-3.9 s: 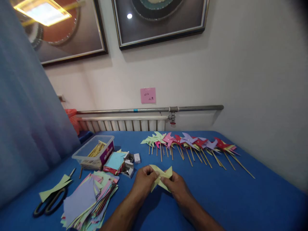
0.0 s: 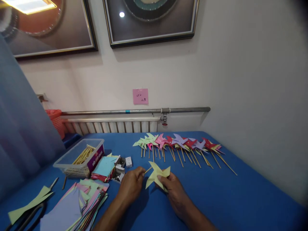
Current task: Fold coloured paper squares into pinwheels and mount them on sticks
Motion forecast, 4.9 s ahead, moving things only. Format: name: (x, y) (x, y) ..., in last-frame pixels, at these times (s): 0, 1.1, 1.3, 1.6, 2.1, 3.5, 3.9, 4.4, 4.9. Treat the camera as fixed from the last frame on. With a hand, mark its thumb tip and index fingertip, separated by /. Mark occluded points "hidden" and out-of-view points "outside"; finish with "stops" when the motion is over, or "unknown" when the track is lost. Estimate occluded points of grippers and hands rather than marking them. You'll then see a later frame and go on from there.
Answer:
left hand: (142, 174)/(146, 177) (146, 184)/(147, 184) stops

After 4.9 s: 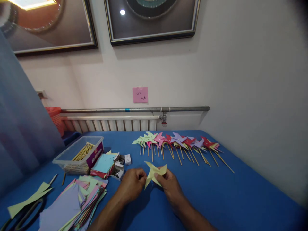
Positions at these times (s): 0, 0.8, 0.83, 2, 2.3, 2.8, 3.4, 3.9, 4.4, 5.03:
yellow paper pinwheel: (154, 173) (154, 173) (154, 173) (154, 176) (156, 181) (152, 190) (153, 189) (155, 187) (156, 183) (151, 164)
wooden stick: hidden hidden hidden (153, 169) (157, 175) (153, 180) (154, 181) (154, 181) hidden hidden
left hand: (143, 179)/(146, 183) (142, 179)/(146, 183) (142, 179)/(146, 183) (144, 173)/(150, 176) (147, 176)/(151, 183) (147, 179)/(149, 187) (148, 180)/(149, 187) (144, 182)/(150, 188) (145, 179)/(151, 186) (149, 175)/(147, 174)
right hand: (153, 173)/(155, 171) (153, 172)/(153, 171) (153, 172)/(153, 171) (161, 177)/(156, 177) (163, 182)/(158, 181) (162, 190)/(155, 188) (163, 189)/(156, 188) (162, 189)/(158, 182) (162, 182)/(157, 181) (160, 163)/(161, 162)

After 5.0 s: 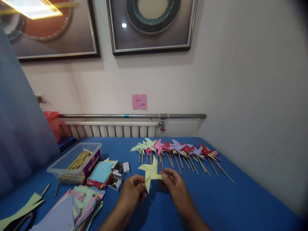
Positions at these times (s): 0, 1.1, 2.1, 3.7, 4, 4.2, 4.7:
yellow paper pinwheel: (151, 173) (148, 165) (149, 165) (148, 168) (152, 168) (156, 167) (153, 161)
wooden stick: hidden (146, 190) (146, 186) (147, 186) (148, 184) (151, 186) (152, 185)
left hand: (148, 185)/(146, 183) (149, 184)/(148, 188) (150, 184)/(148, 188) (149, 182)/(150, 189) stops
right hand: (159, 173)/(161, 171) (141, 197)/(145, 208) (141, 198)/(144, 208) unknown

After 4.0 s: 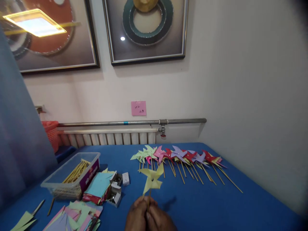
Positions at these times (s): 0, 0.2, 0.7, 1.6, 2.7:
yellow paper pinwheel: (153, 178) (157, 178) (153, 170) (159, 166) (190, 142)
wooden stick: (149, 198) (152, 200) (153, 199) (158, 192) (196, 162)
right hand: (146, 209)/(139, 210) (148, 205)/(143, 212) (148, 200)/(152, 214) (154, 191)/(156, 204) (197, 173)/(196, 178)

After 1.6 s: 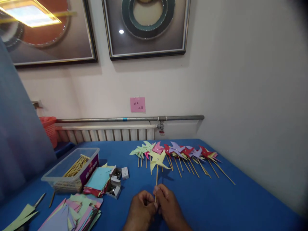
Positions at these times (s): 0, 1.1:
yellow paper pinwheel: (158, 160) (188, 138)
wooden stick: (156, 184) (193, 157)
right hand: (153, 184)/(154, 196) (194, 167)/(192, 172)

